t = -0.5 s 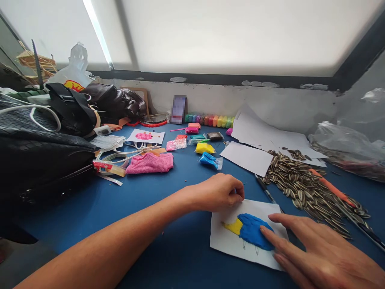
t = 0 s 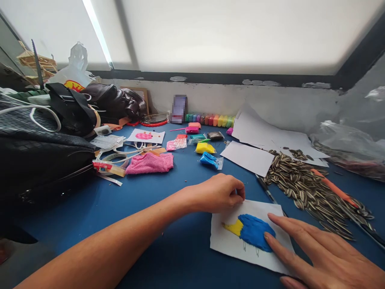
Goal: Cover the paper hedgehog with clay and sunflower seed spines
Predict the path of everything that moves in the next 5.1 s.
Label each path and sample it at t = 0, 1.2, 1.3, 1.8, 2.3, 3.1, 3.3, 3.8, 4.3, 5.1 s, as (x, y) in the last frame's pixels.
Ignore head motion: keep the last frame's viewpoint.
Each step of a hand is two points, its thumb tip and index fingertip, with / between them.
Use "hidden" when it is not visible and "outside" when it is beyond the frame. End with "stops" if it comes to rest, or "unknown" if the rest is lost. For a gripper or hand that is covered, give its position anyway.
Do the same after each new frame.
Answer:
right hand: (284, 272)/(263, 238) (284, 274)/(262, 234) (286, 281)/(263, 238) (289, 280)/(265, 238) (274, 262)/(252, 224) (267, 249)/(252, 218) (267, 249)/(253, 220) (270, 247)/(257, 220) (262, 250)/(247, 218) (268, 269)/(246, 241)

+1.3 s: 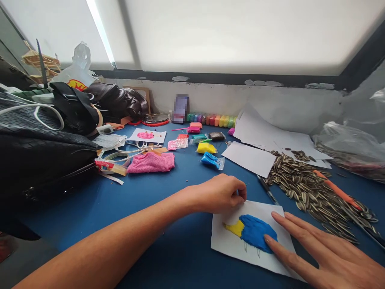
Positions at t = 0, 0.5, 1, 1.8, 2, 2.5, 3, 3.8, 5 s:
paper with clay hedgehog: (251, 234) (251, 234) (251, 234) (251, 234) (251, 234) (251, 234) (251, 234) (251, 234) (246, 226)
left hand: (237, 200)/(245, 205) (238, 200)/(244, 204) (238, 199)/(244, 205) (238, 200)/(245, 205) (238, 200)/(244, 205) (239, 200)/(245, 205) (239, 200)/(245, 205) (241, 202)/(240, 205) (235, 214)/(236, 204)
right hand: (287, 283)/(264, 239) (291, 282)/(266, 240) (276, 263)/(254, 224) (268, 250)/(254, 219) (268, 250)/(255, 221) (272, 248)/(259, 221) (264, 252)/(249, 219) (269, 270)/(248, 241) (283, 273)/(253, 243)

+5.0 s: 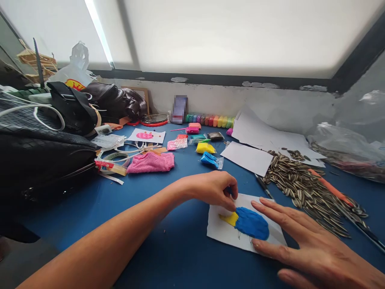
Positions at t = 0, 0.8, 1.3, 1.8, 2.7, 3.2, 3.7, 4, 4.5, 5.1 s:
left hand: (235, 212)/(235, 202) (227, 229)/(234, 203) (227, 229)/(235, 204) (227, 230)/(235, 204) (228, 230)/(236, 202) (243, 183)/(241, 183) (257, 185)/(246, 182) (267, 186)/(246, 193) (224, 165)/(223, 167) (207, 164)/(213, 160)
right hand: (280, 267)/(252, 239) (285, 261)/(257, 232) (285, 269)/(257, 241) (281, 255)/(258, 221) (260, 251)/(243, 215) (272, 228)/(257, 203) (284, 221)/(269, 202) (259, 207)/(263, 203) (257, 187)/(259, 192) (259, 189)/(254, 192)

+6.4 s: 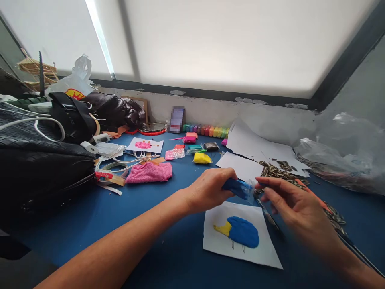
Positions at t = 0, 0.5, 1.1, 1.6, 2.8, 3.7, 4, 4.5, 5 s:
blue clay packet: (239, 189) (241, 190) (243, 192) (242, 192) (242, 194) (218, 185) (205, 173) stops
left hand: (235, 195)/(236, 185) (236, 196)/(237, 186) (234, 196)/(236, 187) (237, 199)/(237, 189) (256, 202)/(245, 202) (222, 178)/(218, 178) (221, 203)/(226, 206) (219, 203)/(226, 205) (219, 200)/(224, 196)
right hand: (259, 188)/(254, 183) (256, 192)/(255, 193) (252, 198)/(254, 198) (254, 199)/(248, 197) (248, 205)/(248, 218) (248, 221)/(232, 212) (255, 225)/(235, 213) (248, 236)/(232, 215) (257, 219)/(246, 201)

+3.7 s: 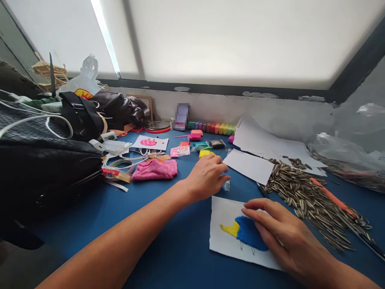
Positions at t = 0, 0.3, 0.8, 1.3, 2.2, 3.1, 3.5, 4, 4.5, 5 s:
blue clay packet: (225, 184) (212, 172) stops
black pen: (263, 190) (263, 190) (263, 190) (263, 190) (264, 186) (266, 196) (282, 209) (291, 219) stops
left hand: (229, 177)/(225, 176) (229, 202)/(234, 206) (227, 202)/(233, 204) (227, 199)/(232, 196) (227, 194)/(228, 192) (228, 194)/(228, 193) (228, 194)/(230, 194) (230, 204)/(230, 206) (231, 201)/(231, 205) (234, 203)/(239, 205)
right hand: (258, 223)/(240, 213) (267, 226)/(244, 214) (259, 239)/(240, 216) (269, 220)/(256, 201) (269, 191)/(276, 201) (270, 199)/(276, 207) (281, 203)/(291, 215) (276, 191)/(269, 193) (290, 192)/(282, 196) (289, 201)/(284, 207)

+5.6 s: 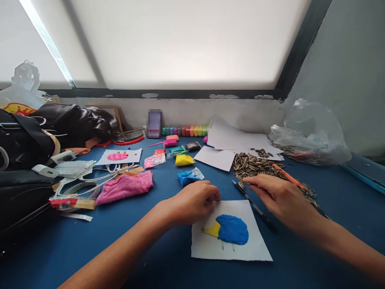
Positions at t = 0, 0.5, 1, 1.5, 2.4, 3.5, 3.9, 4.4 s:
striped sunflower seed: (242, 183) (236, 206) (221, 216) (219, 216) hidden hidden hidden hidden
striped sunflower seed: hidden hidden hidden hidden hidden (239, 197) (225, 216) (219, 215)
right hand: (251, 186)/(240, 184) (238, 206)/(228, 210) (229, 213)/(220, 220) (226, 214)/(219, 221) (251, 183)/(246, 184) (241, 197)/(240, 200) (233, 215)/(230, 223) (227, 213)/(216, 218)

